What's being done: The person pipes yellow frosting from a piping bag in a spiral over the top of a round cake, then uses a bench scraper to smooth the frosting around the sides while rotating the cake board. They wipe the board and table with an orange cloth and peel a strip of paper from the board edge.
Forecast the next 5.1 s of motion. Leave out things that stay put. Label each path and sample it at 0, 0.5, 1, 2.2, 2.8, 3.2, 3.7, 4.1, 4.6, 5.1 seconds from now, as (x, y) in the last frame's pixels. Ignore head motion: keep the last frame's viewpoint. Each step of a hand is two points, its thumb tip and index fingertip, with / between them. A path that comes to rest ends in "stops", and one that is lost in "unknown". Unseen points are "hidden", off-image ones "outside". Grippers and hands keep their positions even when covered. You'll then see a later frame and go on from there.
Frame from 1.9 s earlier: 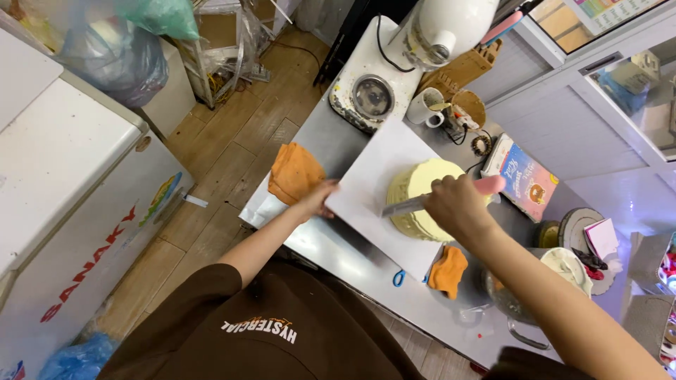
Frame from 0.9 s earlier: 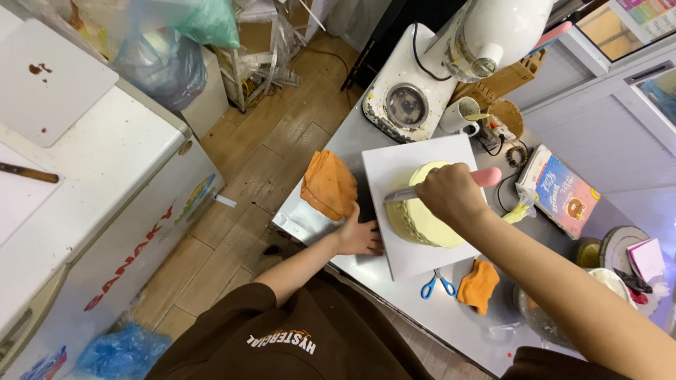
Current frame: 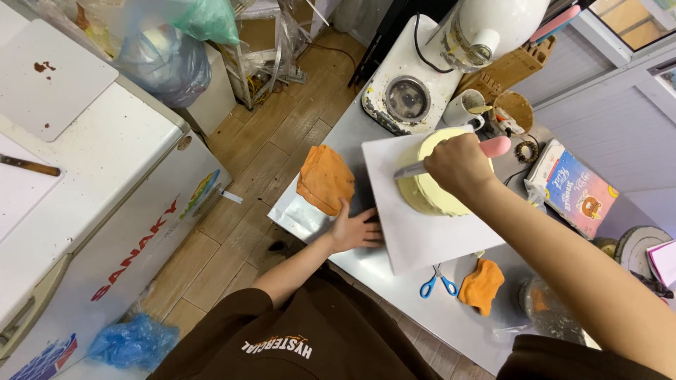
pink-handled icing spatula: (446, 161) (478, 174) (497, 209) (470, 238) (475, 221) (487, 198) (510, 222) (507, 256) (493, 252) (507, 221)
round yellow frosted cake: (440, 172) (463, 180) (477, 198) (455, 212) (444, 181) (458, 174) (478, 192) (467, 209) (444, 193) (456, 174)
left hand: (341, 196)/(382, 209) (347, 203)/(387, 213) (351, 205)/(389, 206) (354, 211)/(393, 210) (344, 199)/(385, 212) (352, 205)/(394, 215) (350, 195)/(391, 206) (352, 201)/(396, 212) (352, 198)/(395, 215) (345, 198)/(388, 201)
right hand: (447, 164)/(452, 168) (480, 181)/(485, 185) (496, 215)/(501, 219) (471, 243)/(478, 248) (475, 227)/(478, 229) (485, 204)/(486, 206) (508, 226)/(509, 231) (504, 262)/(505, 264) (490, 259)/(491, 260) (502, 223)/(503, 225)

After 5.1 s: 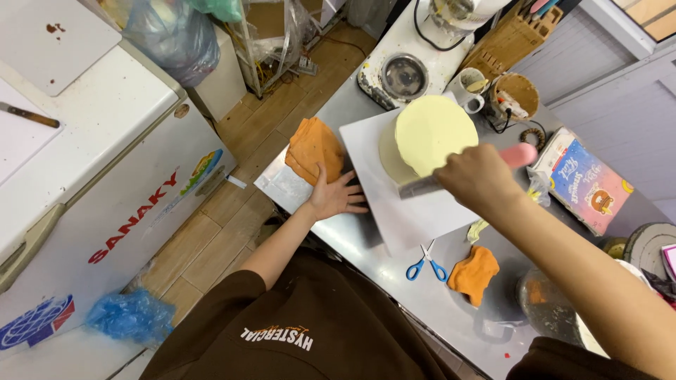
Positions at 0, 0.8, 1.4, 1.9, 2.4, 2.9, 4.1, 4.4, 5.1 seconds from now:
pink-handled icing spatula: (463, 175) (470, 268) (466, 247) (435, 318) (477, 301) (434, 299) (401, 121) (392, 116) (379, 108)
white square cake board: (414, 176) (432, 183) (417, 181) (419, 178) (417, 180) (421, 180) (411, 178) (406, 174) (403, 172)
round yellow frosted cake: (430, 141) (462, 164) (452, 169) (455, 168) (453, 171) (457, 171) (420, 153) (415, 148) (409, 150)
left hand: (316, 160)/(363, 169) (376, 141)/(375, 124) (379, 148)/(375, 123) (381, 145)/(379, 120) (380, 143)/(379, 119) (380, 143)/(368, 118) (367, 208)/(360, 186) (368, 210)/(362, 190) (376, 225)/(375, 204)
right hand: (458, 178)/(460, 181) (456, 277)/(468, 273) (445, 267)/(458, 262) (418, 329)/(430, 323) (481, 321)/(470, 320) (449, 321)/(439, 327) (399, 124)/(403, 125) (394, 119)/(396, 120) (375, 111)/(376, 111)

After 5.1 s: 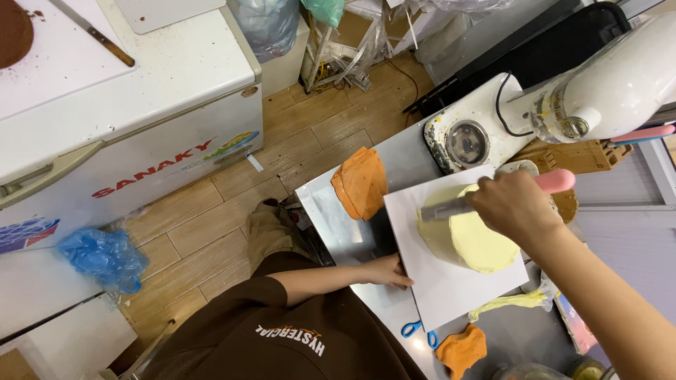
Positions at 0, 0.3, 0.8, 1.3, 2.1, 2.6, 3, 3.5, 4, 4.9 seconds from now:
pink-handled icing spatula: (488, 199) (483, 212) (489, 211) (492, 210) (519, 218) (524, 237) (523, 250) (520, 274) (515, 293) (504, 293)
round yellow frosted cake: (470, 227) (469, 230) (470, 233) (469, 238) (490, 230) (497, 240) (498, 246) (497, 255) (492, 264) (481, 255)
left hand: (411, 283)/(413, 259) (398, 255)/(404, 237) (390, 271)/(406, 254) (387, 256)/(398, 241) (382, 216)/(408, 244) (378, 209)/(410, 239) (380, 211)/(409, 240) (377, 208)/(407, 233) (376, 205)/(406, 234) (371, 195)/(408, 223)
right hand: (483, 201)/(482, 199) (482, 214)/(485, 219) (483, 210)/(477, 209) (485, 213)/(488, 218) (512, 217)/(510, 216) (521, 239)/(523, 241) (519, 251)/(521, 253) (516, 277)/(516, 279) (509, 298)/(508, 294) (503, 301)/(501, 296)

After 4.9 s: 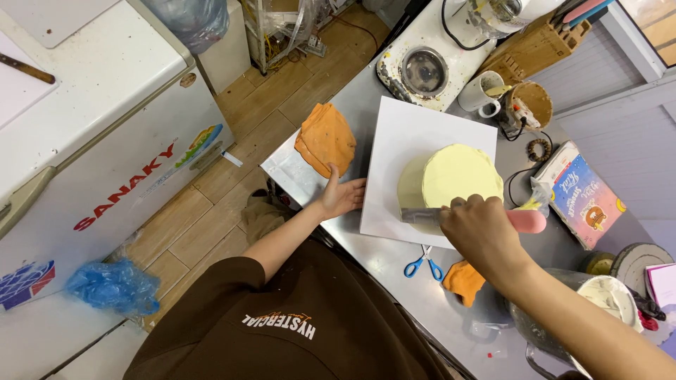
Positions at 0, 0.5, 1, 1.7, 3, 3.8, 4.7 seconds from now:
pink-handled icing spatula: (467, 217) (462, 216) (459, 189) (450, 148) (479, 161) (472, 192) (456, 207)
round yellow frosted cake: (452, 189) (441, 179) (433, 158) (443, 149) (463, 166) (461, 187) (449, 186)
left hand: (329, 162)/(376, 180) (318, 152)/(364, 150) (321, 144)/(371, 155) (330, 154)/(375, 179) (331, 149)/(376, 170) (328, 157)/(376, 177) (334, 158)/(381, 179)
right hand: (468, 226)/(465, 221) (460, 223)/(458, 221) (456, 195)/(455, 194) (450, 156)/(453, 160) (477, 166)/(479, 170) (469, 197)/(472, 201) (455, 211)/(459, 213)

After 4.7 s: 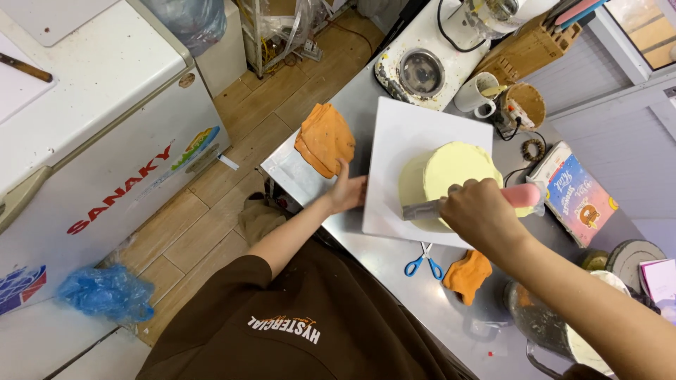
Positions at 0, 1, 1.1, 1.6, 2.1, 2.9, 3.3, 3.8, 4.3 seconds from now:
pink-handled icing spatula: (465, 204) (465, 169) (470, 167) (497, 186) (537, 271) (515, 235) (504, 211) (498, 210) (481, 222)
white square cake board: (429, 175) (431, 173) (435, 174) (434, 178) (433, 182) (440, 184) (439, 184) (437, 183) (426, 180)
round yellow frosted cake: (453, 186) (441, 145) (446, 147) (471, 161) (466, 189) (474, 180) (476, 174) (474, 176) (459, 187)
left hand: (339, 158)/(385, 179) (337, 162)/(383, 185) (330, 155)/(375, 169) (327, 146)/(365, 153) (348, 148)/(382, 167) (369, 197)/(386, 203) (374, 199)/(393, 210) (365, 191)/(387, 205) (341, 173)/(369, 187)
right hand: (463, 208)/(467, 210) (463, 173)/(464, 176) (472, 174)/(472, 177) (502, 190)/(501, 195) (551, 291)/(544, 270) (506, 263)/(515, 251) (495, 243)/(500, 226) (486, 238)/(487, 221) (488, 254)/(490, 237)

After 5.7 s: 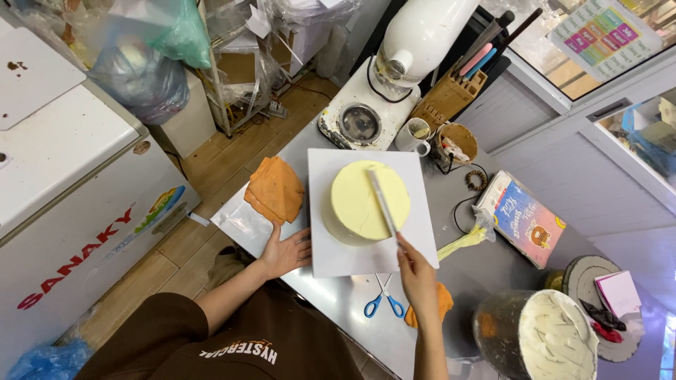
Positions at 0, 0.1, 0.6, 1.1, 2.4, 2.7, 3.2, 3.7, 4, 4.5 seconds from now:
pink-handled icing spatula: (391, 224) (383, 225) (382, 220) (478, 280) (427, 287) (398, 322) (432, 337) (389, 323) (480, 274) (359, 178)
white square cake board: (370, 212) (371, 209) (368, 215) (373, 211) (378, 223) (376, 217) (375, 222) (374, 214) (368, 205) (364, 211)
round yellow frosted cake: (368, 203) (368, 201) (372, 192) (388, 186) (409, 216) (408, 211) (405, 218) (408, 206) (396, 185) (372, 188)
left hand: (273, 218)/(313, 228) (271, 218)/(312, 228) (263, 208)/(304, 215) (316, 214)/(328, 221) (334, 228)/(330, 223) (332, 223)/(328, 219) (329, 218)/(326, 217) (331, 219)/(327, 216) (325, 245)/(331, 245) (323, 247)/(326, 232)
right hand: (404, 253)/(405, 237) (395, 252)/(393, 237) (396, 246)/(395, 231) (470, 294)/(468, 278) (400, 306)/(422, 296) (378, 349)/(396, 334) (429, 361)/(427, 353) (397, 346)/(390, 339) (486, 307)/(478, 299) (347, 187)/(353, 181)

